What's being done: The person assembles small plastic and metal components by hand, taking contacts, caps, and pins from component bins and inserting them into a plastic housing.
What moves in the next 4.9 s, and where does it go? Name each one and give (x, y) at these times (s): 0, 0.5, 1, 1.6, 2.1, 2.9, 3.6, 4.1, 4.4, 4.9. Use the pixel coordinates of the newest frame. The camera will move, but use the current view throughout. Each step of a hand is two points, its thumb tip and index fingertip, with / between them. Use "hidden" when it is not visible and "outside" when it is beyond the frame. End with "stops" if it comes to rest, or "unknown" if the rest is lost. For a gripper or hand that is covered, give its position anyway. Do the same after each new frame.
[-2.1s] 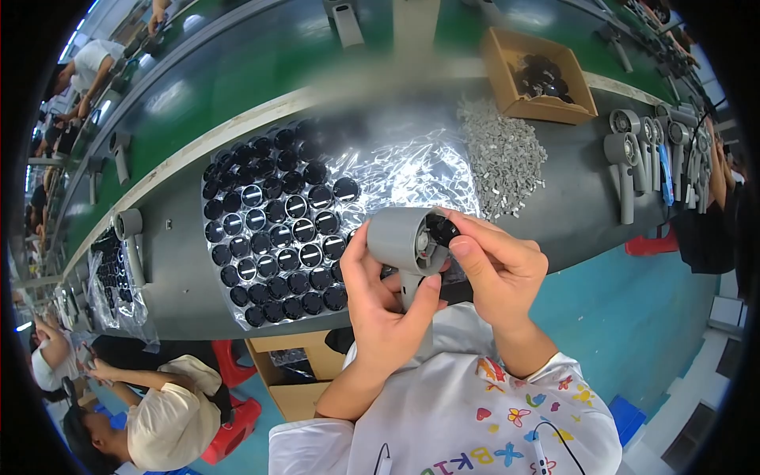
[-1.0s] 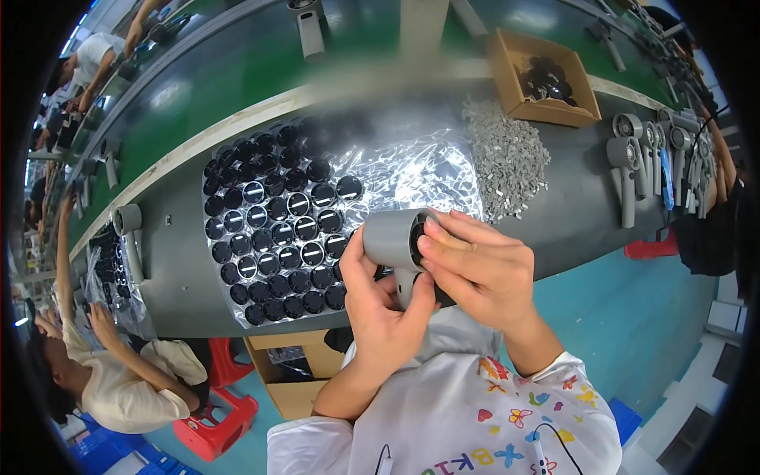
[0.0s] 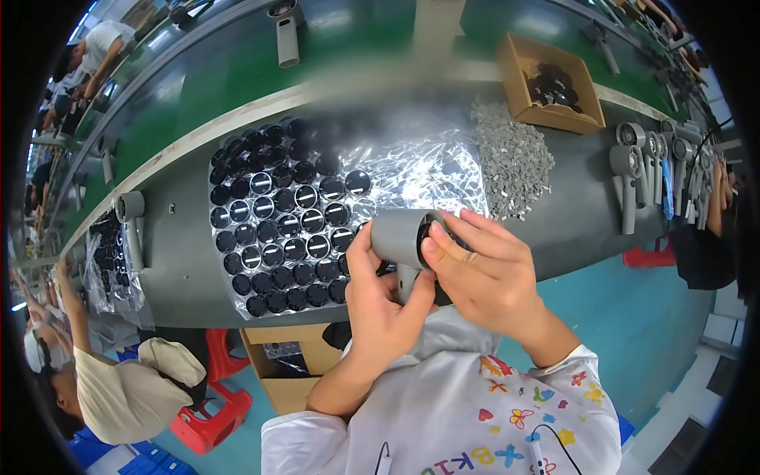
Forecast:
gray handheld fan housing: (405, 245) (401, 242) (402, 244) (414, 268) (425, 282) (420, 268) (423, 288) (425, 285) (426, 288) (308, 105)
round black cap: (430, 239) (423, 234) (423, 238) (432, 291) (433, 308) (445, 269) (450, 298) (443, 301) (442, 306) (244, 88)
left hand: (426, 268)/(378, 219) (420, 266)/(374, 214) (419, 266)/(374, 216) (429, 297)/(384, 228) (438, 318)/(390, 246) (436, 305)/(388, 233) (444, 325)/(407, 233) (436, 330)/(400, 237) (440, 335)/(411, 245) (279, 155)/(292, 169)
right hand: (445, 260)/(430, 239) (444, 251)/(426, 233) (441, 264)/(425, 237) (442, 282)/(440, 205) (437, 316)/(424, 238) (453, 281)/(410, 219) (437, 322)/(410, 232) (431, 317)/(408, 238) (444, 327)/(411, 233) (546, 207)/(544, 184)

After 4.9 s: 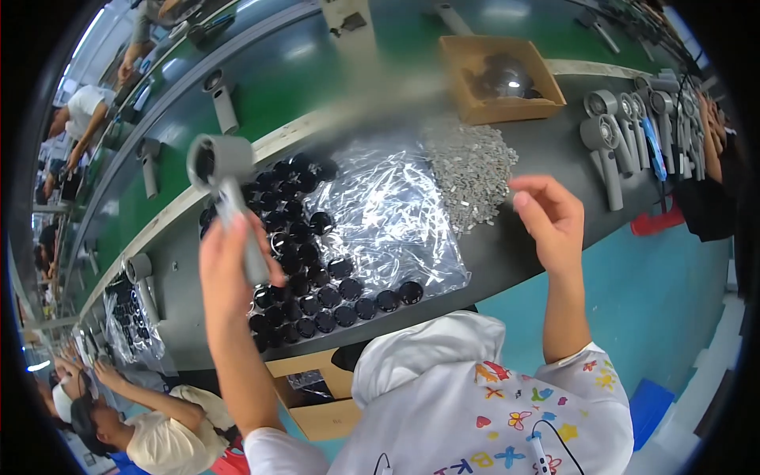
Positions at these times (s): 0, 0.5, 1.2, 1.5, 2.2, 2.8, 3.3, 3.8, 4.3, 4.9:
gray handheld fan housing: (228, 190) (265, 68) (93, 219) stops
gray handheld fan housing: (221, 99) (221, 99) (178, 135) (146, 207) (281, 261) (295, 250) (288, 260) (289, 259) (289, 258) (307, 271)
round black cap: (204, 162) (234, 67) hidden hidden hidden hidden hidden hidden hidden hidden
round black cap: (410, 292) (410, 292) (410, 292) (410, 292) (410, 292) (410, 292) (411, 292) (412, 291) (430, 258) (376, 202)
small gray plastic clip: hidden hidden hidden (507, 206) (328, 246) (333, 250) hidden hidden hidden hidden
left hand: (244, 214)/(262, 222) (254, 75)/(257, 96) (194, 127)/(192, 143) (208, 210)/(210, 192) (344, 281)/(292, 248) (348, 278)/(295, 251) (336, 281)/(308, 251) (335, 275)/(307, 247) (336, 276)/(306, 247) (346, 283)/(313, 253)
right hand: (509, 207)/(505, 184) (474, 244)/(473, 232) (500, 224)/(504, 225) (517, 206)/(514, 199) (346, 250)/(335, 246) (352, 251)/(335, 242) (372, 275)/(322, 248) (422, 303)/(421, 296) (440, 260)/(450, 260) (386, 190)/(364, 182)

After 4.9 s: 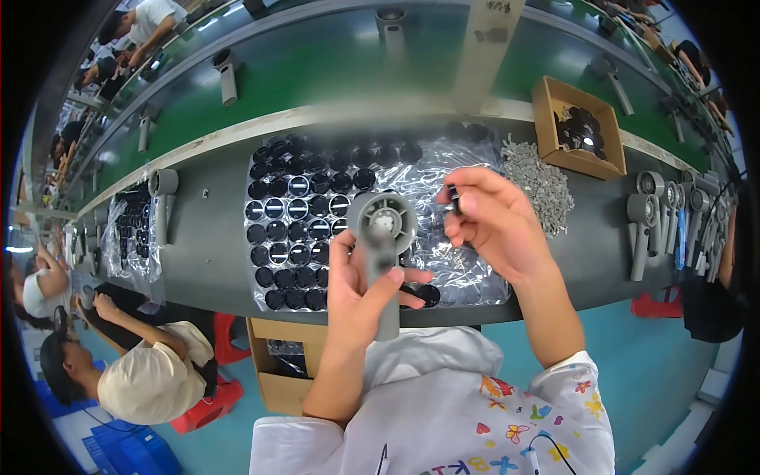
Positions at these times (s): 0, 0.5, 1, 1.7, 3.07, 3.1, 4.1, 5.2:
gray handheld fan housing: (381, 241) (409, 232) (404, 229) (401, 226) (421, 237) (421, 238) (425, 253) (396, 274)
round black cap: (454, 199) (442, 197) (434, 199) (418, 212) (433, 246) (433, 247) (432, 272) (419, 267)
left hand: (397, 266)/(368, 227) (423, 258)/(392, 213) (426, 252)/(384, 208) (424, 250)/(382, 203) (425, 254)/(402, 212) (424, 254)/(401, 212) (429, 275)/(401, 222) (387, 258)/(397, 216)
right hand: (468, 192)/(448, 177) (457, 207)/(449, 179) (450, 211)/(442, 183) (433, 231)/(423, 206) (438, 248)/(426, 187) (437, 251)/(424, 189) (431, 273)/(425, 212) (633, 293)/(576, 327)

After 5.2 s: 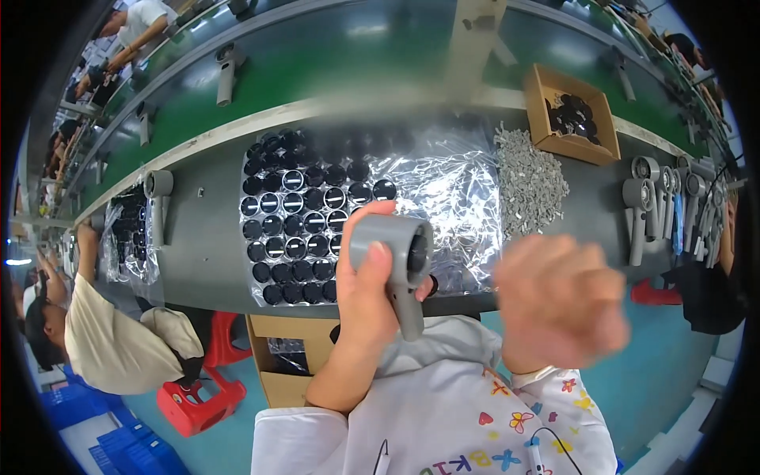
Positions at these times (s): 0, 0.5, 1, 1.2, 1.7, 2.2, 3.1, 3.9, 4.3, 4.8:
gray handheld fan housing: (395, 261) (400, 260) (416, 254) (413, 255) (402, 243) (424, 224) (478, 228) (298, 76) (282, 49) hidden
round black cap: (419, 253) (420, 253) (436, 249) (424, 243) (397, 222) (413, 201) (498, 244) (300, 51) (286, 29) hidden
small gray plastic clip: hidden hidden hidden hidden hidden hidden hidden (522, 240) (529, 241) (546, 230)
left hand: (386, 244)/(395, 203) (369, 231)/(396, 200) (380, 226)/(418, 200) (369, 213)/(418, 202) (357, 210)/(427, 201) (378, 191)/(435, 196) (468, 261)/(432, 194) (316, 46)/(298, 46) (298, 24)/(282, 42) (313, 27)/(285, 30)
right hand: (639, 273)/(581, 310) (608, 270)/(572, 303) (627, 256)/(586, 291) (631, 231)/(599, 268) (621, 154)/(621, 188) (595, 148)/(601, 182) (468, 270)/(458, 190) (532, 247)/(537, 237) (530, 249)/(535, 243) (555, 237)/(553, 226)

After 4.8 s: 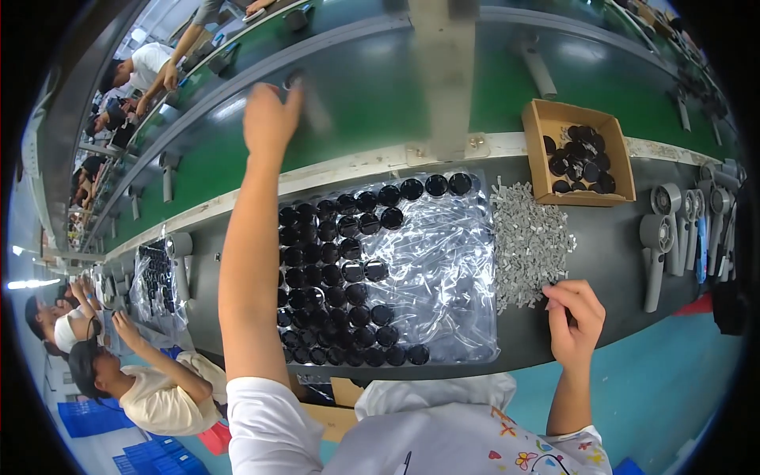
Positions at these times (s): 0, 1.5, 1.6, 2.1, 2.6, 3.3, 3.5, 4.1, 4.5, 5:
gray handheld fan housing: (306, 95) (366, 295) (367, 295) (359, 299) (336, 304) (334, 305) (338, 312) (376, 305) (383, 306) (377, 307)
round black cap: (418, 354) (418, 354) (418, 354) (418, 354) (413, 355) (422, 298) (428, 271) (413, 266) (400, 277) (393, 290)
small gray plastic clip: (545, 293) (390, 298) (385, 302) (372, 303) hidden hidden hidden hidden hidden hidden
left hand: (297, 88)/(271, 93) (394, 324)/(356, 271) (395, 326)/(355, 270) (383, 330)/(347, 280) (339, 321)/(340, 280) (338, 322)/(339, 280) (348, 329)/(337, 280) (396, 317)/(368, 274) (402, 320)/(378, 277) (401, 320)/(373, 276)
right hand: (556, 298)/(552, 289) (403, 297)/(394, 290) (400, 299)/(392, 293) (403, 322)/(375, 306) (429, 367)/(434, 362) (431, 293)/(426, 292) (444, 248)/(428, 264) (424, 276)/(406, 247) (414, 290)/(394, 267) (413, 309)/(389, 295)

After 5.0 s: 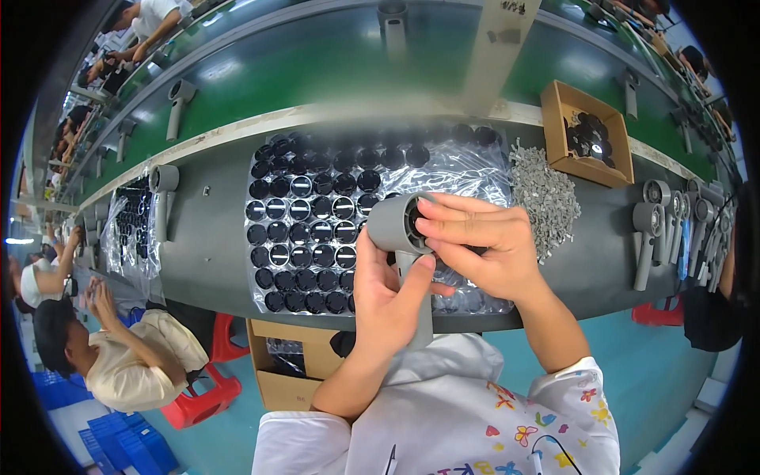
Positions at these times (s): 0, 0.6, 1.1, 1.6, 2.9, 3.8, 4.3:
gray handheld fan housing: (403, 239) (402, 240) (406, 237) (400, 241) (401, 241) (429, 262) (427, 260)
round black cap: (420, 222) (413, 227) (418, 222) (424, 227) (425, 232) (440, 286) (432, 280)
left hand: (427, 255)/(398, 208) (424, 259)/(390, 210) (428, 259)/(397, 207) (424, 265)/(377, 206) (423, 264)/(386, 204) (431, 284)/(390, 215) (425, 283)/(396, 213)
right hand: (439, 244)/(422, 222) (442, 261)/(418, 234) (436, 243)/(427, 223) (439, 246)/(437, 213) (435, 253)/(439, 216) (448, 279)/(428, 215) (441, 296)/(432, 215)

